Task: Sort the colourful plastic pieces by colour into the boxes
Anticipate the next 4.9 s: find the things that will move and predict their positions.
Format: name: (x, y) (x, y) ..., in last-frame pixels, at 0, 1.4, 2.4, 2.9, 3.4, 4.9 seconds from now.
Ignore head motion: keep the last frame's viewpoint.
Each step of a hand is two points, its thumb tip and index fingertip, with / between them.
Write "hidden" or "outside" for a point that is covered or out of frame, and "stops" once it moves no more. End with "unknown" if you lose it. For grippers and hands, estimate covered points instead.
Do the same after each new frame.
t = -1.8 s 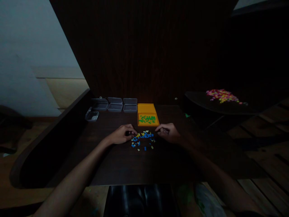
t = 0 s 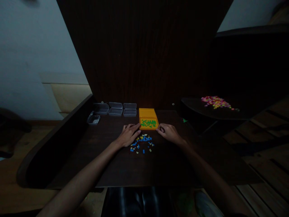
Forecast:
clear hinged plastic box: (130, 110) (140, 116) (146, 129) (138, 121) stops
left hand: (140, 131)/(142, 125) (135, 125)/(137, 124) (142, 140)/(143, 124) (138, 132)/(134, 116) stops
right hand: (158, 129)/(159, 131) (154, 127)/(153, 120) (155, 125)/(152, 124) (154, 146)/(152, 144) (155, 145)/(153, 143) (155, 145)/(153, 146)

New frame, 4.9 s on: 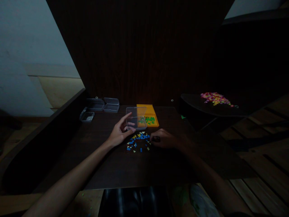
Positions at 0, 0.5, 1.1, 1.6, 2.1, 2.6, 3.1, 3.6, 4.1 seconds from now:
left hand: (135, 130)/(131, 114) (135, 130)/(132, 114) (135, 130)/(131, 114) (135, 130)/(132, 114) (135, 130)/(132, 114) (135, 130)/(132, 114) (135, 130)/(132, 114) (135, 130)/(132, 114) (138, 134)/(136, 117)
right hand: (153, 143)/(151, 143) (156, 142)/(153, 142) (153, 144)/(152, 141) (153, 143)/(153, 141) (156, 142)/(154, 141) (154, 142)/(151, 141) (153, 142)/(151, 142) (153, 142)/(152, 140) (147, 130)/(146, 129)

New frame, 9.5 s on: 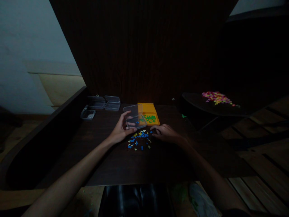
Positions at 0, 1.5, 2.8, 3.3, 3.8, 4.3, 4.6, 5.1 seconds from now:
right hand: (153, 135)/(151, 131) (145, 126)/(144, 123) (150, 136)/(148, 135) (150, 139)/(150, 140) (148, 136)/(145, 135) (148, 135)/(146, 135) (148, 137)/(146, 135) (150, 137)/(148, 135)

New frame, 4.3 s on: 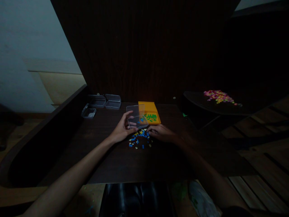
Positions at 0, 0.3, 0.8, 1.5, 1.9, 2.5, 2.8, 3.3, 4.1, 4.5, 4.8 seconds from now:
right hand: (149, 134)/(147, 133) (149, 136)/(147, 134) (151, 136)/(149, 134) (152, 129)/(151, 127) (136, 128)/(137, 124) (145, 124)/(143, 124) (147, 134)/(147, 134) (146, 136)/(145, 136) (147, 139)/(146, 137) stops

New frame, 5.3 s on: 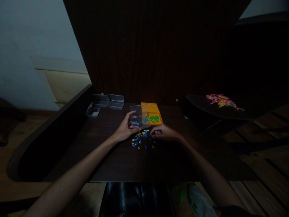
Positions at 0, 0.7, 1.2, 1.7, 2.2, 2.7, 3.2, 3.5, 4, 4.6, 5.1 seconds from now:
right hand: (152, 137)/(150, 136) (152, 138)/(151, 138) (152, 141)/(148, 139) (150, 140)/(148, 140) (151, 139)/(148, 137) (151, 137)/(151, 137) (153, 134)/(153, 134) (148, 125)/(148, 124) (140, 125)/(141, 122) (144, 124)/(140, 121) (150, 128)/(150, 129)

